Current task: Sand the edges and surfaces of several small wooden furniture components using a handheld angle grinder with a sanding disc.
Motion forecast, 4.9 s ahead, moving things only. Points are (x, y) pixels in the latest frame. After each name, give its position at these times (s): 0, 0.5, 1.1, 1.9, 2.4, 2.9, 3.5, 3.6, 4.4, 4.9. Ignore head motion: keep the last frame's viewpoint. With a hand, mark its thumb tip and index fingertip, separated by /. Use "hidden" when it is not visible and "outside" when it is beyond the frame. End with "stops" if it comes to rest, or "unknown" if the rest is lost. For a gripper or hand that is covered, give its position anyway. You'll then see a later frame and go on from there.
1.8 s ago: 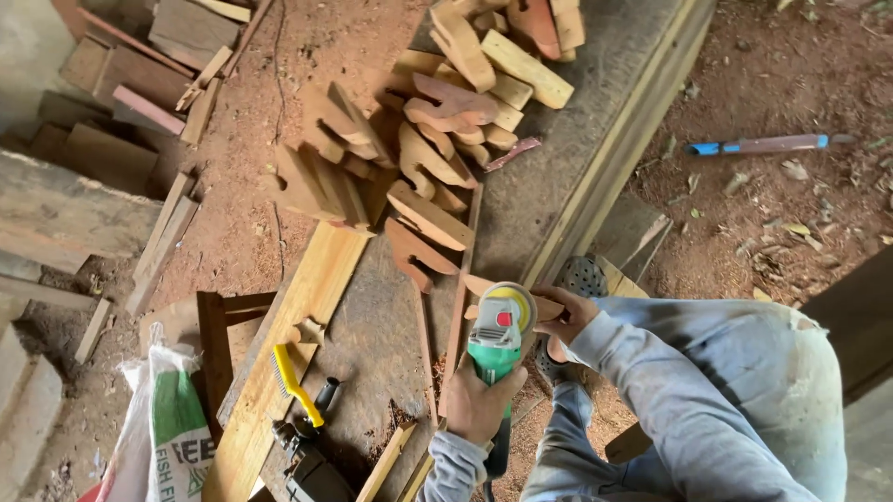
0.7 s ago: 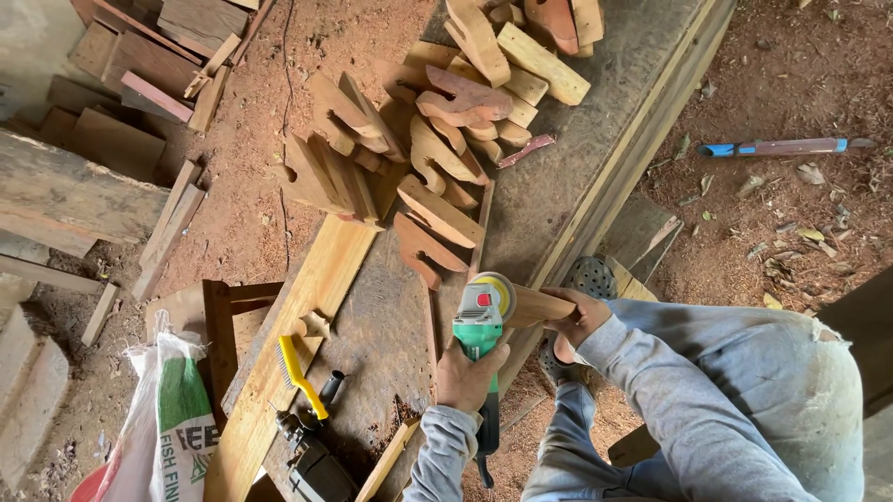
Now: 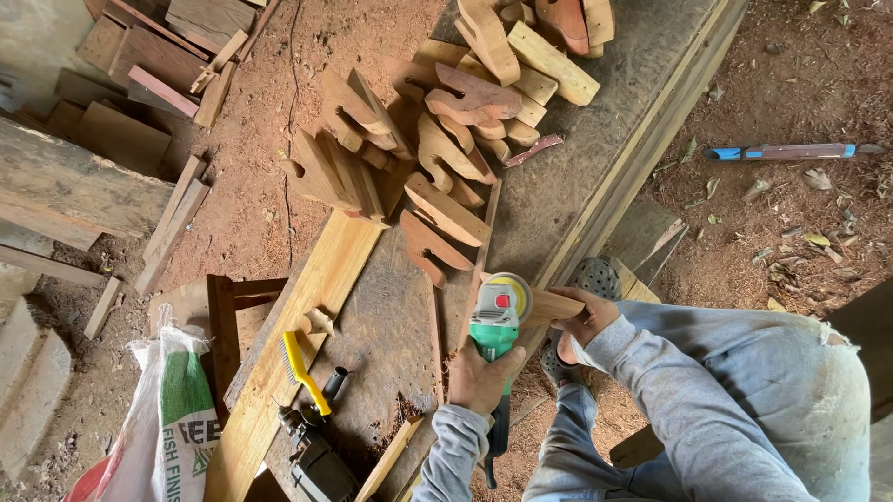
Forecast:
green angle grinder with sanding disc: (494, 332) (459, 331) (476, 305) (452, 254) (423, 231) (530, 192) (542, 221) (552, 224) (573, 222) (539, 233)
notched wooden furniture piece: (541, 304) (654, 247) (813, 334) hidden hidden (793, 207) (586, 202) (589, 198) (603, 199) (582, 203)
left hand: (517, 354)/(504, 338) (494, 349)/(468, 338) (504, 327)/(493, 309) (480, 268)/(452, 252) (449, 252)/(411, 225) (566, 216)/(543, 193) (567, 233)/(542, 238) (577, 237)/(552, 242) (601, 237)/(566, 243) (570, 244)/(539, 258)
right hand: (557, 327)/(550, 293) (629, 259)/(637, 214) (840, 365)/(851, 335) (817, 330)/(809, 306) (773, 292)/(754, 271) (835, 218)/(820, 197) (607, 218)/(597, 184) (605, 219)/(595, 185) (604, 218)/(600, 188) (616, 228)/(598, 203)

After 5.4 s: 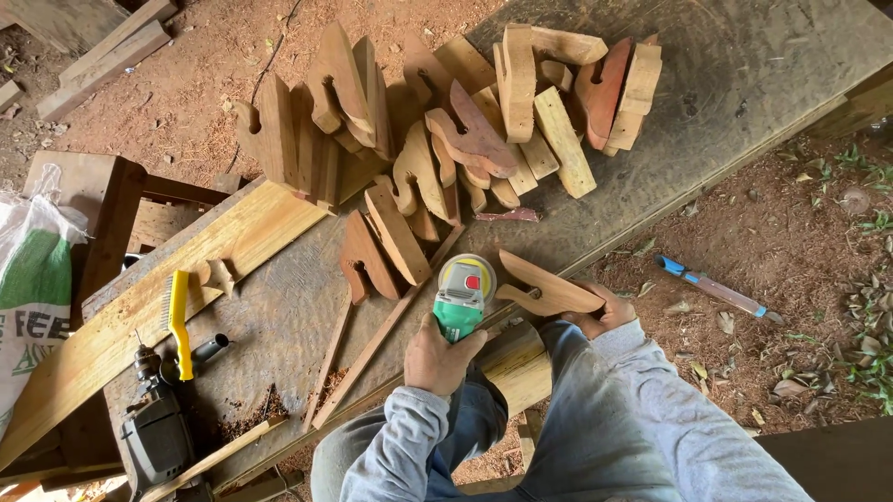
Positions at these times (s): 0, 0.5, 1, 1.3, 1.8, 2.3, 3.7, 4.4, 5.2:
green angle grinder with sanding disc: (458, 310) (486, 320) (535, 330) (552, 328) (556, 322) (506, 302) (530, 309) (537, 318) (498, 310)
notched wooden furniture piece: (550, 290) (545, 288) (546, 281) (529, 284) (533, 284) (561, 302) (511, 273) (514, 279) (554, 285)
left hand: (487, 336)/(452, 331) (513, 349)/(474, 340) (547, 363)/(514, 345) (561, 365)/(528, 342) (563, 357)/(529, 335) (531, 332)/(493, 322) (547, 343)/(521, 322) (554, 350)/(522, 328) (521, 340)/(486, 329)
right hand: (578, 337)/(574, 293) (582, 331)/(569, 290) (566, 314)/(569, 285) (568, 315)/(567, 294) (576, 320)/(577, 291) (565, 318)/(575, 287) (553, 311)/(560, 274) (553, 309)/(559, 282) (542, 310)/(559, 272)

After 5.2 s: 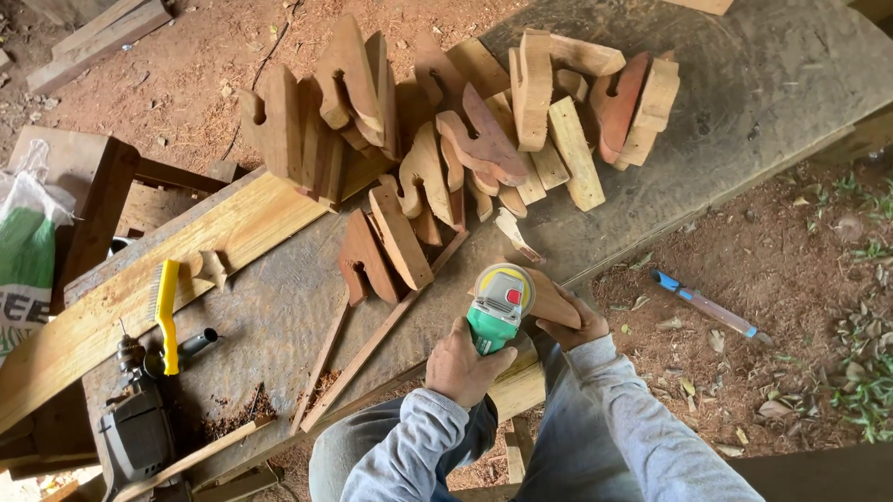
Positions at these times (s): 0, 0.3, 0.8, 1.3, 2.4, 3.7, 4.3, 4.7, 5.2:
green angle grinder with sanding disc: (493, 322) (485, 317) (471, 310) (483, 310) (532, 342) (468, 322) (444, 317) (435, 319) (441, 327)
notched wooden furniture piece: (547, 300) (544, 297) (539, 297) (542, 298) (516, 291) (547, 298) (542, 297) (547, 302) (556, 301)
left hand: (514, 355)/(478, 341) (505, 353)/(470, 339) (495, 343)/(460, 331) (505, 344)/(470, 331) (535, 377)/(505, 353) (489, 355)/(457, 343) (467, 349)/(433, 339) (462, 347)/(427, 339) (482, 359)/(454, 351)
right hand: (533, 324)/(552, 288) (536, 327)/(556, 290) (534, 328)/(554, 292) (532, 325)/(553, 289) (568, 308)/(557, 298) (546, 329)/(566, 291) (547, 330)/(567, 293) (555, 341)/(561, 308) (564, 327)/(584, 298)

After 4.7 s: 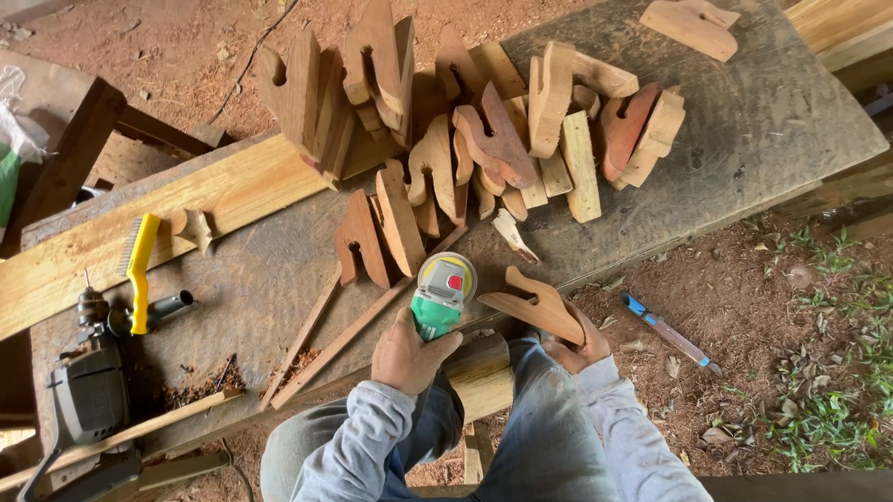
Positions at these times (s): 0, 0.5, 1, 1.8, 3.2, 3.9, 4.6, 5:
green angle grinder with sanding disc: (437, 307) (448, 313) (482, 333) (477, 320) (447, 309) (460, 317) (464, 319) (481, 324)
left hand: (462, 336)/(425, 326) (487, 347)/(456, 339) (512, 375)/(483, 347) (501, 361)/(462, 340) (472, 348)/(436, 331) (485, 353)/(445, 337) (491, 355)/(450, 337) (512, 372)/(476, 345)
right hand: (542, 345)/(551, 314) (555, 330)/(578, 304) (540, 325)/(561, 305) (542, 322)/(568, 302) (553, 320)/(568, 297) (549, 322)/(570, 296) (554, 319)/(571, 292) (549, 323)/(564, 290)

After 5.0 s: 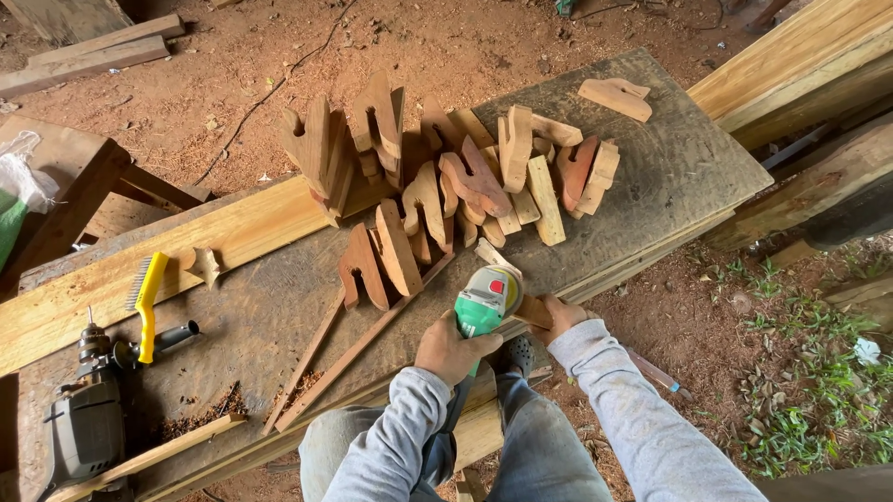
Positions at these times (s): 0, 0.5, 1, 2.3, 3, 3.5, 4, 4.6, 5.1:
green angle grinder with sanding disc: (479, 308) (476, 310) (471, 309) (462, 311) (475, 313) (462, 312) (473, 317) (465, 318) (455, 316)
notched wooden furniture piece: (529, 310) (525, 307) (520, 307) (515, 302) (525, 309) (512, 305) (528, 308) (518, 305) (508, 301)
left hand: (508, 340)/(475, 331) (500, 341)/(463, 330) (492, 340)/(458, 330) (481, 341)/(445, 331) (503, 344)/(470, 333) (485, 339)/(447, 332) (503, 347)/(472, 339) (487, 348)/(452, 339) (470, 346)/(437, 334)

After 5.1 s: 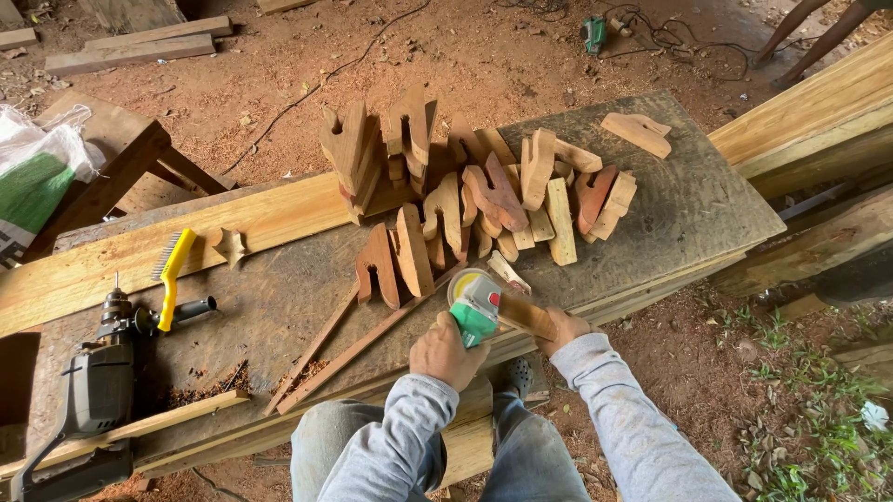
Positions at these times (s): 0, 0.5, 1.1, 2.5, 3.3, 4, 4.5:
green angle grinder with sanding disc: (473, 318) (493, 319) (479, 313) (499, 318) (479, 319) (478, 320) (502, 320)
notched wooden furniture piece: (522, 312) (541, 324) (527, 315) (545, 327) (520, 320) (521, 322) (534, 330)
left hand: (485, 348)/(454, 334) (520, 351)/(489, 342) (503, 342)/(465, 333) (514, 346)/(499, 327) (493, 342)/(460, 333) (493, 346)/(463, 338) (519, 350)/(508, 330)

